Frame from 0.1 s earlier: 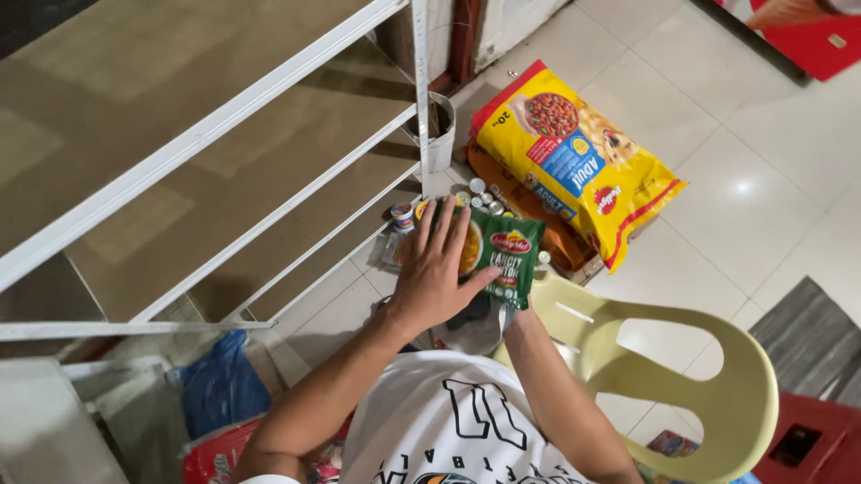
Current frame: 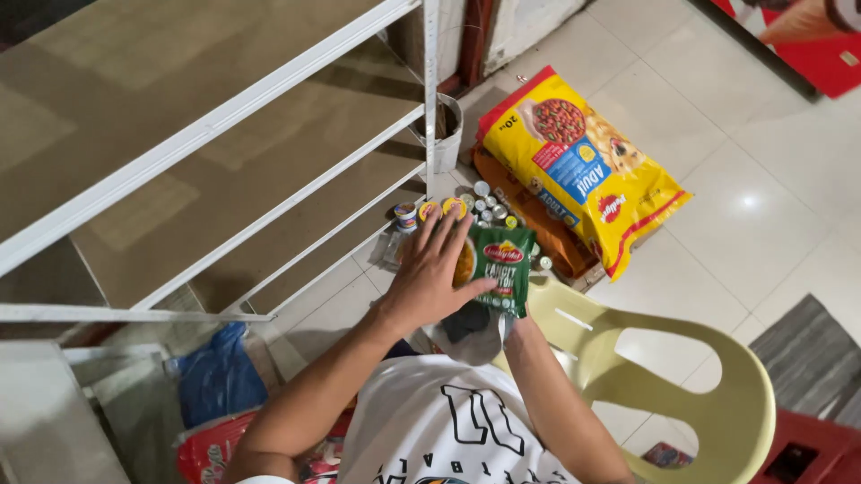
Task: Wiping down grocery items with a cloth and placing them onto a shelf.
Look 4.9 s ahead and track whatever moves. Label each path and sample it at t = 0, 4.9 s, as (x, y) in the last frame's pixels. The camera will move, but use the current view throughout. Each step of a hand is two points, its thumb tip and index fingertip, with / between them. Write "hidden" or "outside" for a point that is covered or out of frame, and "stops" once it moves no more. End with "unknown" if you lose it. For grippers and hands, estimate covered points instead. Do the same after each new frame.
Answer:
gray and white cloth: (468, 331) (621, 463)
left hand: (492, 285)/(468, 215) outside/(377, 468)
right hand: (507, 243)/(478, 232) (628, 451)/(619, 444)

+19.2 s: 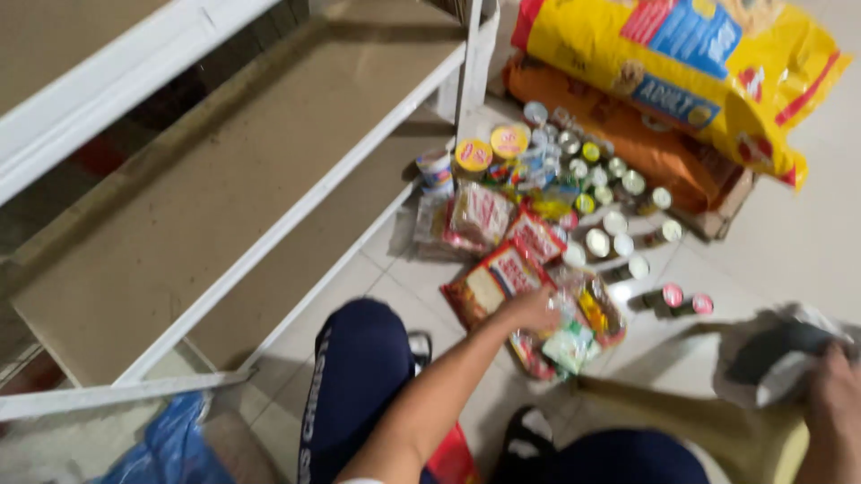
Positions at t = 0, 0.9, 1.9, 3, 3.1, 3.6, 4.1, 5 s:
gray and white cloth: hidden (730, 380) (751, 422) (736, 479) (744, 473) (664, 302) (479, 214) (520, 108)
blue and white Coco Mama pouch: hidden (527, 170) (527, 170) (547, 175) (556, 159) (529, 91) (420, 153) (414, 114)
left hand: (557, 316)/(549, 292) (529, 471)/(522, 452) (541, 240)/(530, 220) (547, 171)/(542, 165) (555, 158)/(554, 151) (500, 52)/(517, 27) (426, 73)/(422, 46) (366, 111)/(412, 107)

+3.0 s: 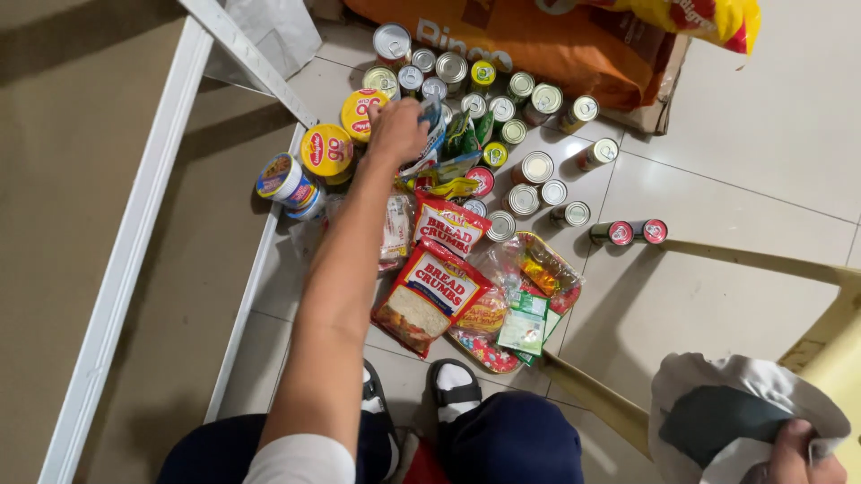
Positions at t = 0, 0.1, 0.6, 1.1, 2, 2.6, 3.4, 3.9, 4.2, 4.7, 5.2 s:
gray and white cloth: (733, 419) (741, 418) (606, 302) (277, 357) (179, 243) outside outside outside outside (281, 167) (86, 343)
blue and white Coco Mama pouch: (430, 132) (426, 115) (205, 170) (103, 333) (24, 296) (5, 317) (95, 308) (89, 377) (44, 437) (226, 255) (162, 213)
left hand: (428, 125)/(420, 118) (426, 114)/(421, 102) (93, 115)/(64, 59) outside outside/(30, 269) outside/(26, 290) outside/(107, 281) outside/(98, 279) outside (151, 235)/(235, 202) (67, 243)/(158, 222)
right hand: (845, 437)/(823, 430) (819, 429)/(798, 421) (657, 276)/(630, 284) (237, 245)/(190, 281) (147, 229)/(167, 211) outside outside outside outside (267, 198)/(270, 193) (135, 413)/(50, 331)

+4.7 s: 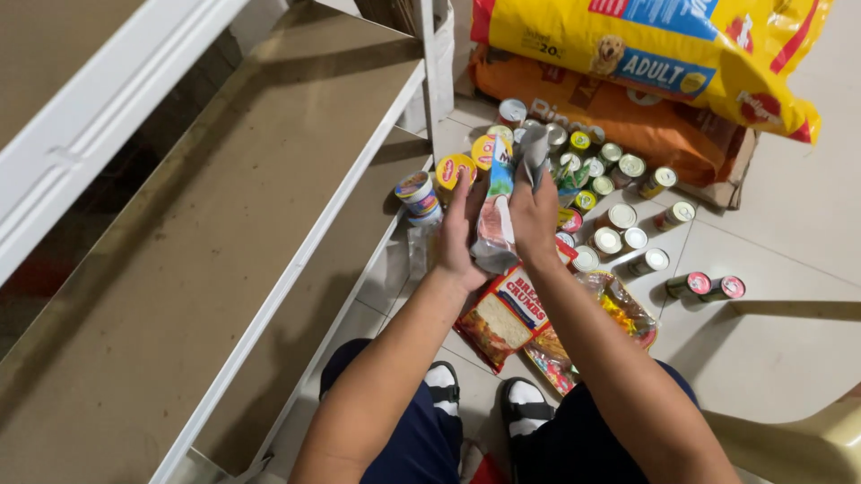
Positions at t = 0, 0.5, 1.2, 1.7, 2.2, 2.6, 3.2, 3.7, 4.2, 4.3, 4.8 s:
gray and white cloth: (533, 156) (485, 205) (571, 136) (525, 184) (501, 215) (551, 164) (476, 229) (491, 208) (501, 198) (551, 138) (553, 154)
blue and white Coco Mama pouch: (496, 199) (493, 159) (524, 161) (533, 136) (521, 142) (515, 158) (509, 148) (520, 142) (526, 151) (509, 187) (513, 172)
left hand: (458, 177)/(502, 170) (416, 170)/(488, 163) (437, 157)/(534, 144) (423, 151)/(524, 139) (418, 151)/(518, 153) (420, 158)/(517, 143) (409, 149)/(511, 142) (413, 155)/(505, 149) (422, 161)/(508, 151) (425, 163)/(515, 152) (418, 157)/(516, 148)
right hand: (518, 173)/(512, 173) (493, 253)/(467, 194) (525, 183)/(534, 121) (506, 222)/(505, 162) (487, 262)/(472, 205) (504, 203)/(503, 148) (467, 266)/(443, 219) (477, 250)/(456, 201) (486, 243)/(464, 190) (516, 181)/(513, 128) (508, 211)/(506, 151)

